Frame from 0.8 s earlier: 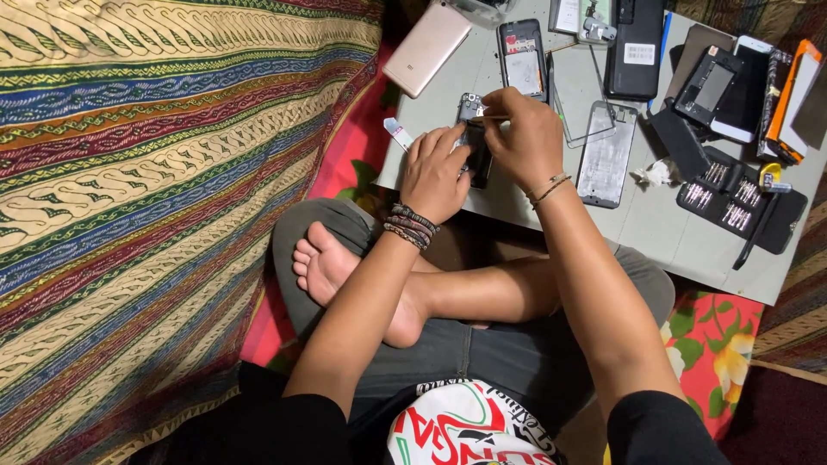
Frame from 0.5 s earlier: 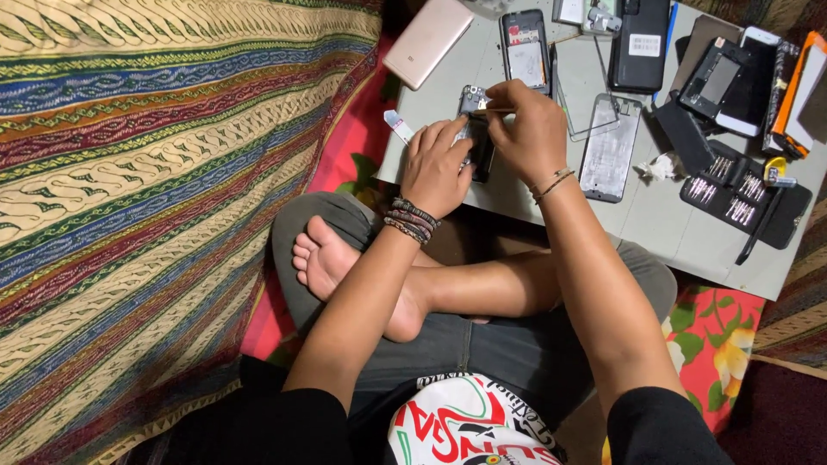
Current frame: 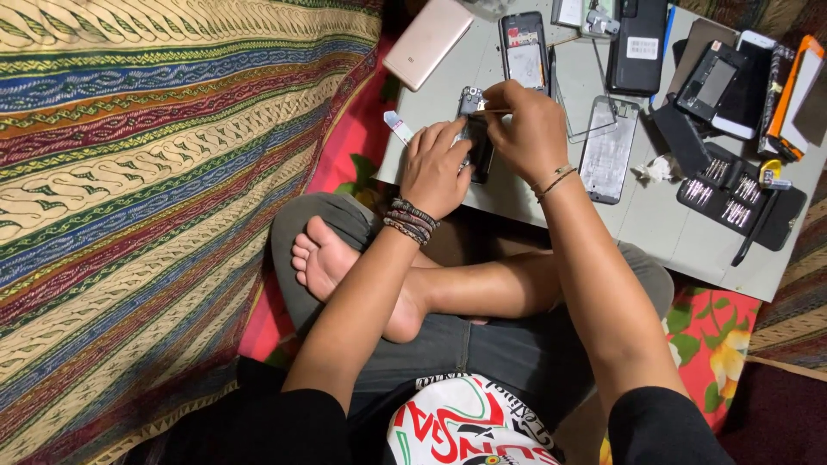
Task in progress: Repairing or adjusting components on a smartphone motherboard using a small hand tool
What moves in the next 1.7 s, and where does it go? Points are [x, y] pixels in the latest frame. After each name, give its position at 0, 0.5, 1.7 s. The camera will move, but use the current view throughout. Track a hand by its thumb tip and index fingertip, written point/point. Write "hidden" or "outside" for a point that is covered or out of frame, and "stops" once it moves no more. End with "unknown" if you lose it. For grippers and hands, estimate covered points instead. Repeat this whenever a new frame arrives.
right hand: [494, 115]/[492, 100] [488, 98]/[489, 99] [482, 95]/[492, 96]

